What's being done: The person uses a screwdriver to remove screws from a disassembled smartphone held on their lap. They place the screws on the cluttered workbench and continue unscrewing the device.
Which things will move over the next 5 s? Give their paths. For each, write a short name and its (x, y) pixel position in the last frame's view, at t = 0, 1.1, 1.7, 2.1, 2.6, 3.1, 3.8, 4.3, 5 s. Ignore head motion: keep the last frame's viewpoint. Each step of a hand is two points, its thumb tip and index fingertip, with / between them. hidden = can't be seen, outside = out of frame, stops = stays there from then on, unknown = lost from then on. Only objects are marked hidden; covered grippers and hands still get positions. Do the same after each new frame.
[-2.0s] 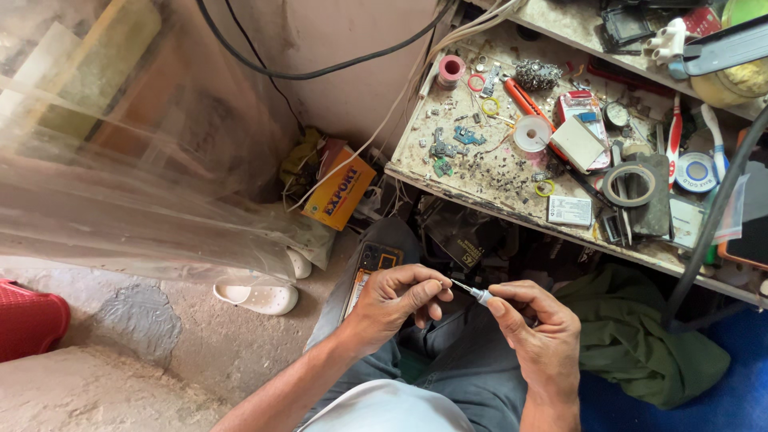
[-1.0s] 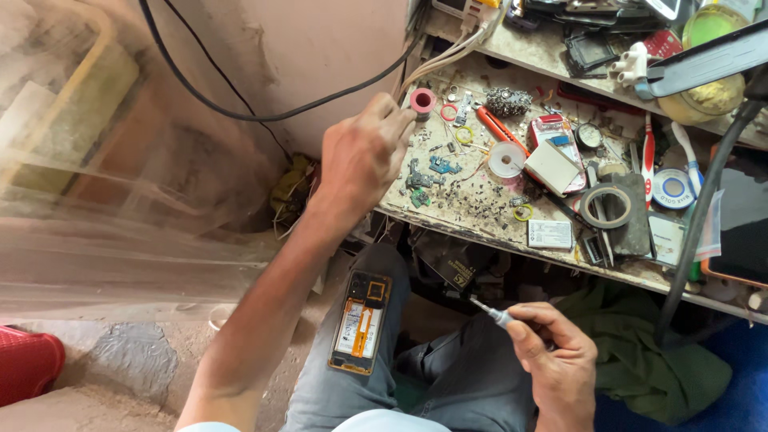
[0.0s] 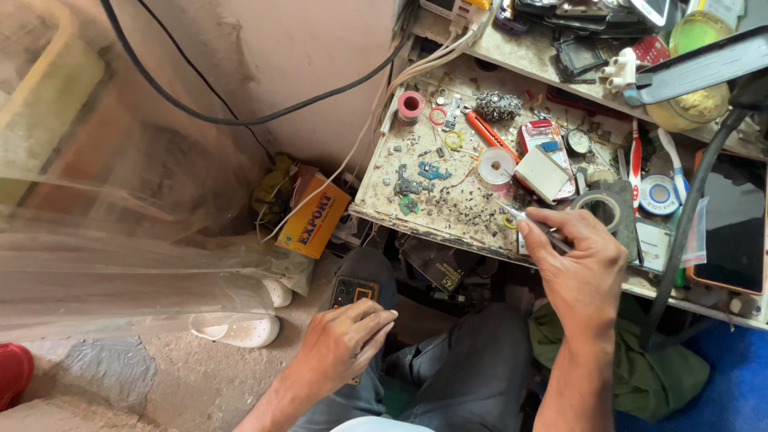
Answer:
small precision screwdriver: (534, 224) (462, 237) (465, 229) (469, 228) (484, 212) (485, 207) (532, 172) (520, 150) (525, 182)
left hand: (388, 329)/(390, 316) (421, 220)/(435, 214) (419, 211)/(431, 204) (414, 209)/(424, 202) (377, 94)/(380, 86) (376, 25)/(372, 21) (359, 252)/(355, 249) (366, 262)/(362, 259) (368, 287)/(363, 285)
right hand: (526, 223)/(535, 209) (473, 242)/(469, 231) (477, 231)/(470, 221) (482, 228)/(474, 219) (494, 214)/(488, 204) (498, 208)/(489, 199) (536, 176)/(537, 167) (513, 158)/(527, 139) (508, 184)/(518, 168)

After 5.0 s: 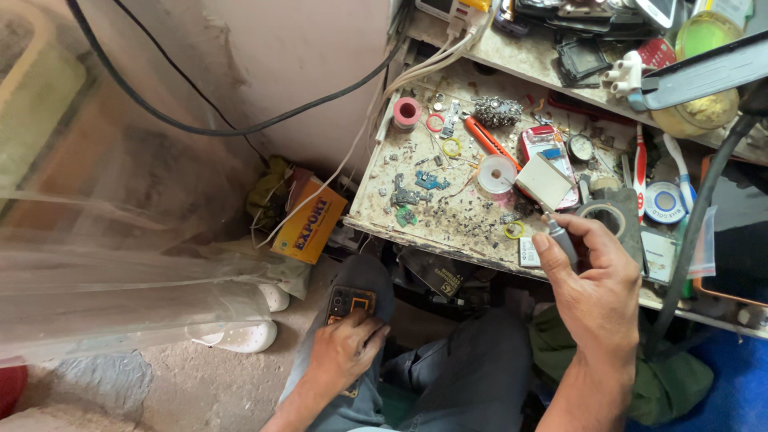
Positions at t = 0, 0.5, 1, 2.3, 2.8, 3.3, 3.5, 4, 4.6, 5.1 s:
small precision screwdriver: (559, 236) (513, 250) (512, 253) (516, 284) (510, 280) (516, 293) (513, 295) (512, 292) (508, 282) (512, 279)
left hand: (385, 331)/(380, 328) (382, 352)/(377, 347) (380, 362)/(376, 357) (377, 374)/(372, 368) (378, 374)/(374, 369) (389, 347)/(387, 333) (447, 294)/(454, 264) (459, 270)/(469, 259) (452, 255)/(466, 252) (397, 203)/(389, 196)
right hand: (541, 239)/(550, 221) (497, 248)/(499, 222) (501, 260)/(497, 227) (499, 282)/(510, 263) (495, 278)/(506, 260) (515, 306)/(521, 282) (512, 312)/(520, 284) (503, 305)/(512, 279) (505, 296)/(513, 270) (510, 296)/(518, 269)

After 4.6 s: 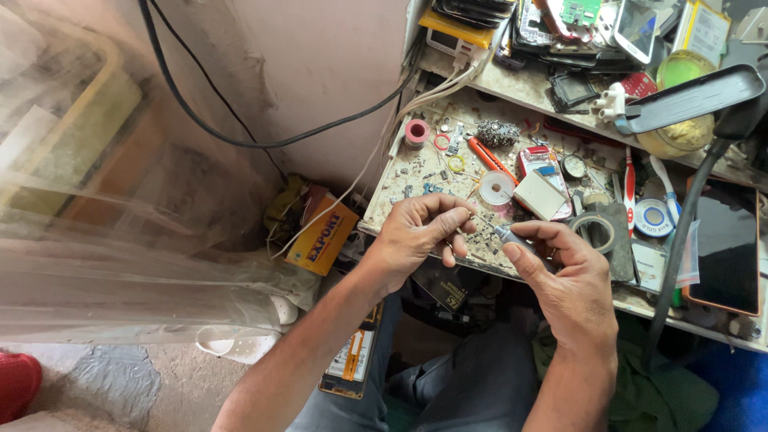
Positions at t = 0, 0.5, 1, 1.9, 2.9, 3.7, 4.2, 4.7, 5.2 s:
small precision screwdriver: (511, 239) (515, 235) (511, 239) (522, 254) (546, 256) (526, 235) (514, 237) (511, 235) (532, 247)
left hand: (460, 211)/(473, 212) (412, 164)/(405, 160) (421, 168)/(418, 161) (418, 167)/(410, 166) (393, 332)/(387, 328) (399, 332)/(390, 332) (400, 334)/(393, 331) (399, 335)/(393, 331) (456, 239)/(463, 210)
right hand: (509, 251)/(516, 229) (513, 249)/(520, 227) (508, 253)/(514, 230) (515, 265)/(522, 242) (544, 262)/(550, 245) (511, 237)/(520, 217) (496, 239)/(502, 216) (494, 238)/(501, 216) (509, 250)/(518, 228)

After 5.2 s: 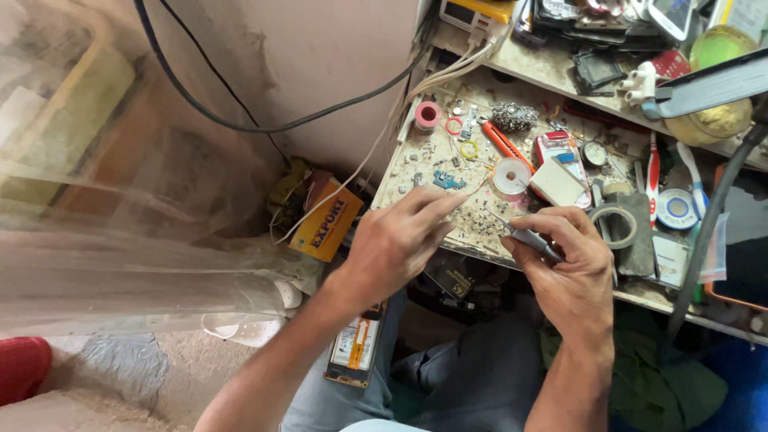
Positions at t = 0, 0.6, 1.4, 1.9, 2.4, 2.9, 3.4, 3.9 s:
small precision screwdriver: (530, 239) (541, 244) (471, 315) (450, 365) (438, 374) (431, 379) (440, 356) (417, 351)
disassembled smartphone: (355, 340) (355, 340) (355, 340) (355, 340) (355, 340) (355, 340) (343, 325) (341, 359)
left hand: (451, 230)/(460, 200) (477, 216)/(483, 200) (438, 305)/(444, 293) (390, 342)/(393, 331) (381, 355)/(386, 342) (382, 360)/(387, 347) (356, 305)/(327, 278) (344, 340)/(359, 323)
right hand: (507, 242)/(517, 219) (517, 249)/(529, 228) (463, 327)/(468, 307) (440, 370)/(448, 351) (426, 377)/(434, 363) (419, 381)/(427, 369) (431, 357)/(435, 345) (405, 349)/(414, 339)

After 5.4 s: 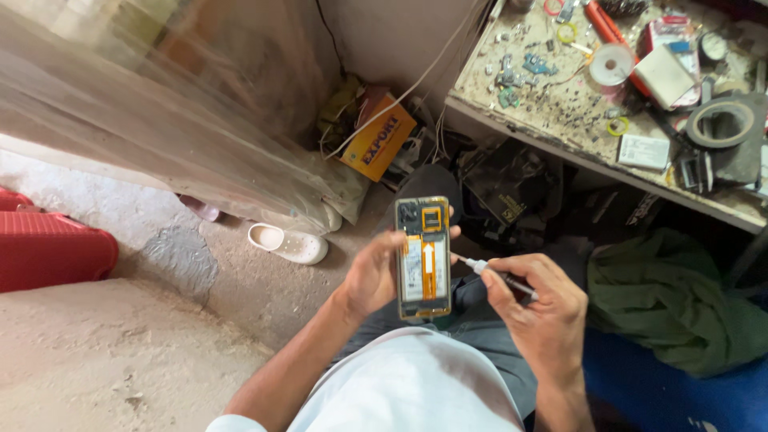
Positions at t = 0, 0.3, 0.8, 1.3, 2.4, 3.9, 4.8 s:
small precision screwdriver: (496, 275) (504, 292) (489, 300) (499, 295) (499, 292) (454, 292) (438, 286)
disassembled smartphone: (424, 257) (413, 234) (409, 223) (407, 219) (400, 234) stops
left hand: (404, 238)/(441, 211) (378, 194)/(425, 181) (381, 191)/(420, 168) (384, 202)/(417, 166) (372, 197)/(419, 187) (393, 234)/(425, 180) (389, 245)/(418, 179)
right hand: (487, 272)/(496, 263) (495, 289)/(504, 282) (479, 299)/(490, 291) (489, 291)/(500, 283) (489, 289)/(499, 281) (445, 292)/(453, 283) (436, 291)/(442, 277)

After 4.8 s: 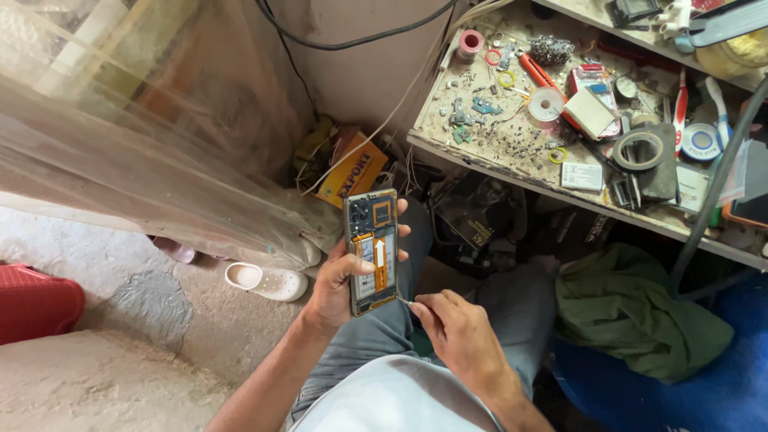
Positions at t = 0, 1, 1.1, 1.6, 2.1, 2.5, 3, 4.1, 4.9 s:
small precision screwdriver: (415, 307) (438, 297) (441, 294) (425, 326) (426, 338) (448, 322) (441, 327) (512, 289) (529, 253)
disassembled smartphone: (372, 252) (359, 236) (359, 236) (355, 249) (350, 249) (349, 248) (357, 249) (394, 246) (403, 248)
left hand: (365, 268)/(389, 206) (346, 250)/(366, 182) (356, 250)/(369, 187) (339, 243)/(366, 193) (336, 256)/(368, 183) (337, 256)/(371, 181) (346, 259)/(380, 183) (385, 247)/(388, 236) (396, 250)/(386, 222)
right hand: (414, 313)/(418, 298) (413, 294)/(406, 289) (414, 289)/(406, 286) (384, 310)/(399, 297) (383, 321)/(411, 303) (400, 308)/(436, 278) (409, 298)/(420, 284) (482, 282)/(481, 274) (516, 257)/(515, 233)

